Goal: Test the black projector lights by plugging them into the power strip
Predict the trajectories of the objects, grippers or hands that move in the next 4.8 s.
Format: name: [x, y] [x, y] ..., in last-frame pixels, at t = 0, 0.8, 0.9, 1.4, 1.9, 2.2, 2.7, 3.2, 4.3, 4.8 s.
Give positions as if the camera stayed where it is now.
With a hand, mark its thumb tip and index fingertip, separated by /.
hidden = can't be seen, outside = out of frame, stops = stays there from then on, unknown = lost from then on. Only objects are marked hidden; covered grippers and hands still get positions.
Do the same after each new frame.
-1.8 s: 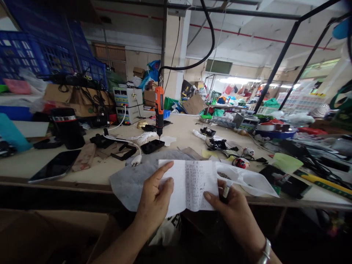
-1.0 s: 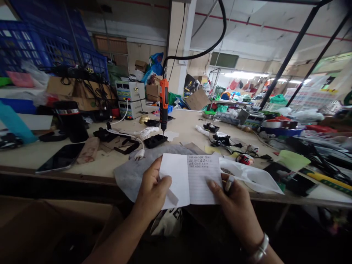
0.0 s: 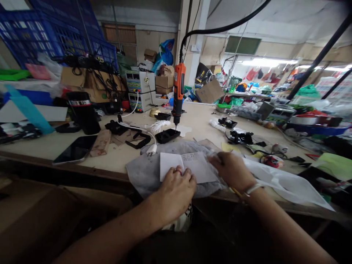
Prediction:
small white notebook: [186, 168] [182, 164] stops
black pen with white end: [215, 158] [203, 152] [202, 153] [200, 153] [200, 154] [201, 153] [201, 153] [201, 153] [201, 153] [205, 152]
left hand: [192, 189]/[195, 179] [200, 210]/[193, 175] [198, 209]/[193, 176] [198, 205]/[191, 177] [197, 204]/[191, 177] [198, 204]/[191, 177] [197, 203]/[191, 177] [198, 203]/[191, 177] [197, 203]/[191, 177] [196, 204]/[192, 172]
right hand: [210, 158]/[216, 168] [188, 152]/[192, 155] [188, 152]/[192, 156] [186, 154]/[190, 158] [187, 154]/[191, 158] [188, 153]/[192, 158] [187, 153]/[191, 157] [188, 153]/[192, 158] [188, 154]/[192, 158] [192, 151]/[196, 156]

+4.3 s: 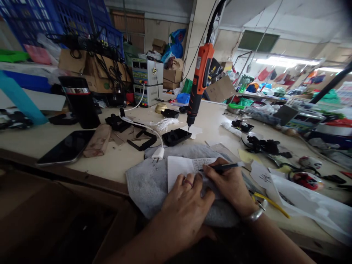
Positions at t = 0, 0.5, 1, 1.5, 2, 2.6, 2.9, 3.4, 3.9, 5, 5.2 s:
black pen with white end: [223, 166] [228, 166] [228, 168] [226, 169] [227, 167] [229, 167] [228, 167] [230, 167] [232, 168] [242, 168] [237, 169]
left hand: [218, 237]/[208, 197] [214, 238]/[209, 190] [213, 235]/[209, 192] [213, 232]/[209, 192] stops
right hand: [204, 165]/[209, 171] [211, 163]/[215, 170] [210, 165]/[213, 171] [208, 167]/[212, 172] [210, 165]/[213, 170] [210, 165]/[214, 170] [209, 165]/[214, 169] [211, 164]/[214, 170] [213, 164]/[218, 171] [220, 163]/[224, 170] [217, 165]/[221, 171]

